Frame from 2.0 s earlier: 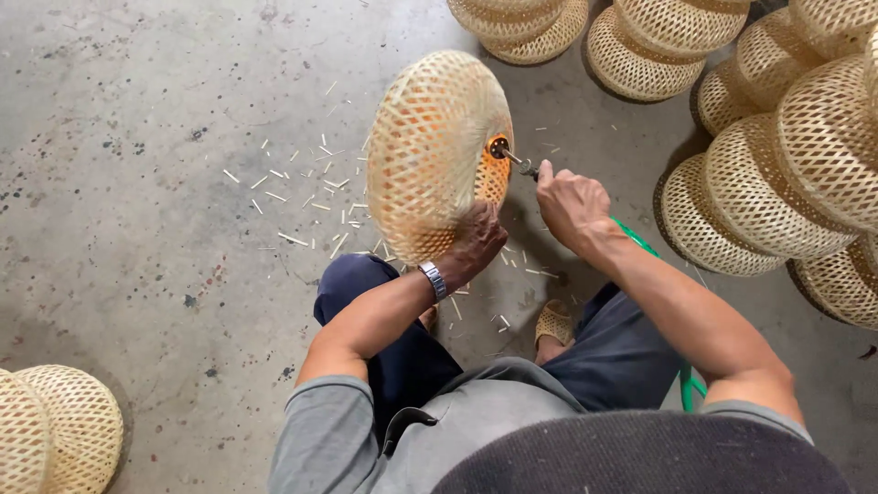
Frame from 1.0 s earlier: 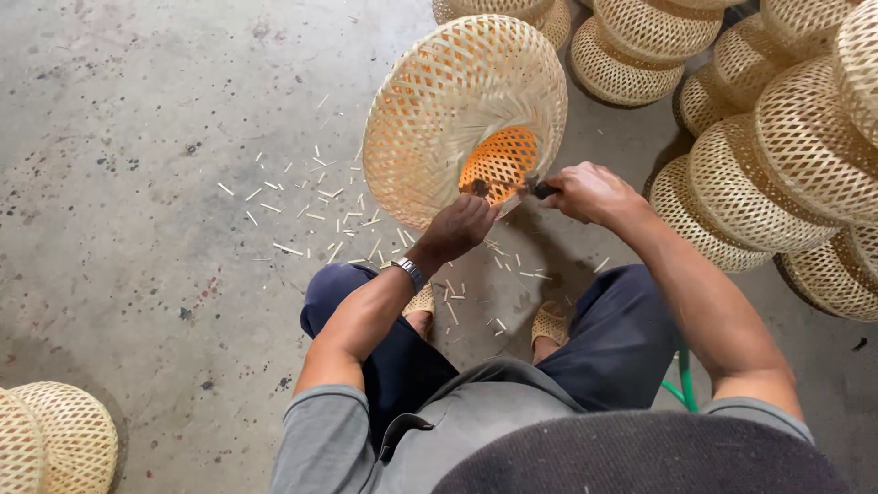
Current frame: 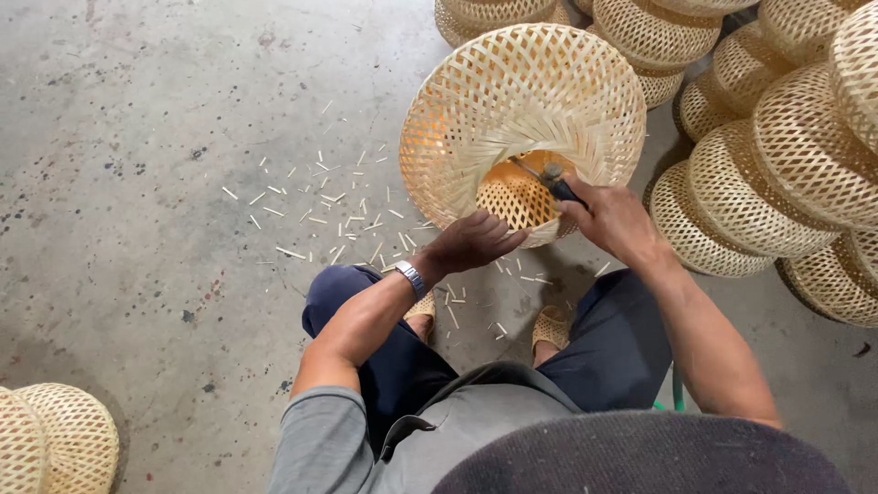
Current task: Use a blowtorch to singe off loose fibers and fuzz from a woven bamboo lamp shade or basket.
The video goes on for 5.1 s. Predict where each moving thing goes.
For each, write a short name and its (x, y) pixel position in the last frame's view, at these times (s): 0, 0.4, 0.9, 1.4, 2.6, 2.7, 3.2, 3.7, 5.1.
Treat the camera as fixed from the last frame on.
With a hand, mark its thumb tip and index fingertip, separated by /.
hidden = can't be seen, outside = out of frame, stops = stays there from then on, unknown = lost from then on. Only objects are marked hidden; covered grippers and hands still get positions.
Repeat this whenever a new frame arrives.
woven bamboo lamp shade: (523, 133) (492, 137) (498, 152) (435, 132) (411, 88) (415, 90) (410, 131) (337, 73) (285, 59)
black-handled gas blowtorch: (543, 176) (554, 167) (519, 203) (530, 139) (632, 185) (622, 209) (571, 232) (569, 163) (515, 181)
left hand: (502, 242)/(525, 230) (497, 238)/(519, 222) (498, 243)/(519, 228) (481, 221)/(474, 212) (459, 188)/(448, 145) (444, 164)/(416, 121) (344, 121)/(372, 111) (273, 118)/(293, 93) (230, 125)/(242, 98)
right hand: (559, 207)/(559, 176) (570, 207)/(581, 175) (543, 232)/(537, 207) (552, 175)/(562, 140) (664, 249)/(671, 224) (663, 274)/(666, 247) (624, 281)/(624, 246) (604, 214)/(608, 187) (557, 220)/(559, 205)

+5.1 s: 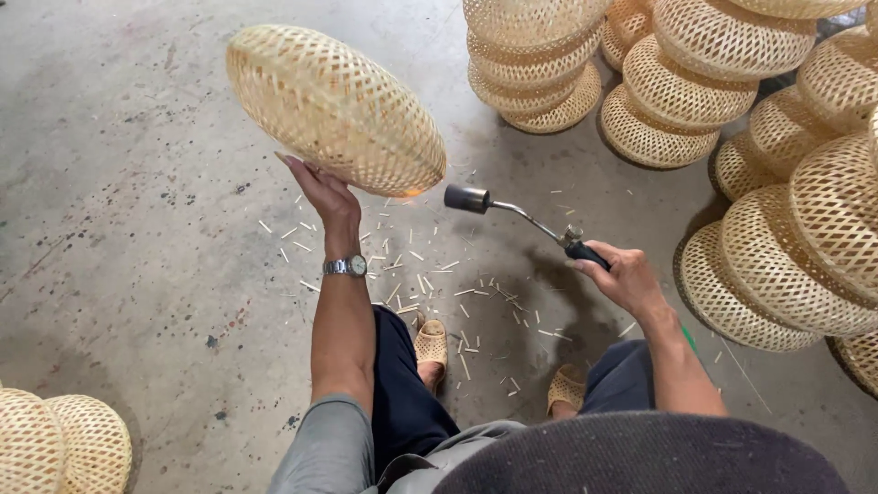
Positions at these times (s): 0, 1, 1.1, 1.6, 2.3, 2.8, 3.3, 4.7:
woven bamboo lamp shade: (336, 111) (356, 149) (346, 138) (331, 107) (330, 114) (342, 121) (360, 140) (370, 132)
black-handled gas blowtorch: (538, 225) (532, 225) (537, 212) (535, 221) (537, 220) (538, 214) (528, 227) (557, 198)
left hand: (284, 164)/(296, 142) (290, 166)/(308, 142) (293, 167)/(305, 143) (283, 167)/(303, 138) (286, 172)/(294, 146) (281, 169)/(308, 143) (293, 166)/(326, 147) (308, 163)/(337, 148)
right hand: (578, 265)/(580, 250) (571, 263)/(575, 242) (573, 259)/(579, 239) (574, 258)/(580, 240) (575, 260)/(580, 243) (571, 258)/(577, 241) (570, 262)/(574, 242) (595, 252)/(595, 234)

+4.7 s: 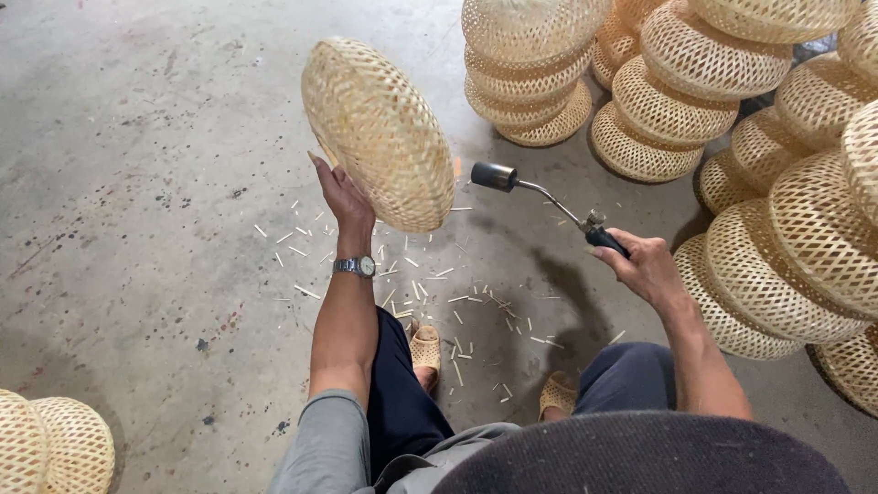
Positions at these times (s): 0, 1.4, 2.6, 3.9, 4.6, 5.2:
woven bamboo lamp shade: (377, 134) (351, 142) (376, 147) (359, 136) (370, 172) (389, 161)
black-handled gas blowtorch: (558, 204) (541, 207) (555, 214) (538, 224) (537, 221) (570, 192)
left hand: (316, 162)/(345, 149) (311, 164)/(322, 144) (310, 168)/(342, 150) (316, 167)/(331, 146) (344, 165)/(362, 178) (383, 173)/(382, 189)
right hand: (594, 258)/(595, 240) (590, 247)/(592, 226) (602, 253)/(602, 228) (580, 265)/(585, 243) (581, 264)/(586, 243) (622, 237)/(625, 209)

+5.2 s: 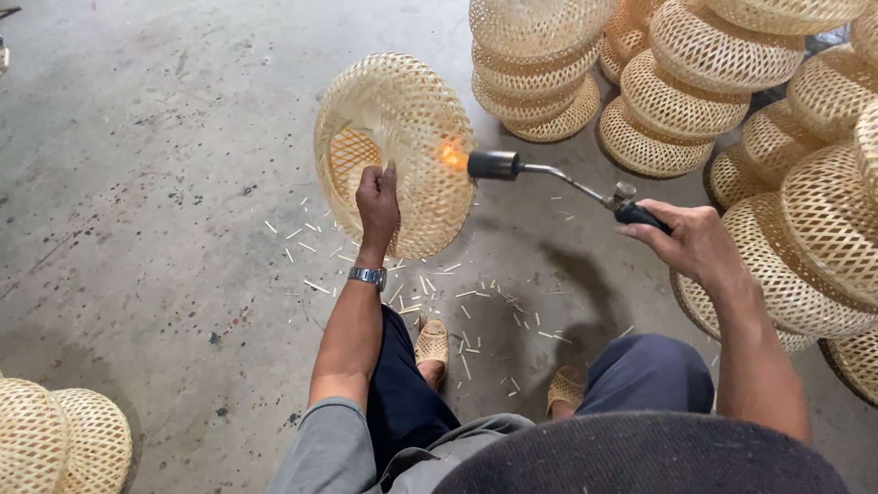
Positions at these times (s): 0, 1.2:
woven bamboo lamp shade: (395, 155) (455, 199)
black-handled gas blowtorch: (576, 185) (676, 141)
right hand: (629, 231)/(633, 203) (732, 201)/(740, 179)

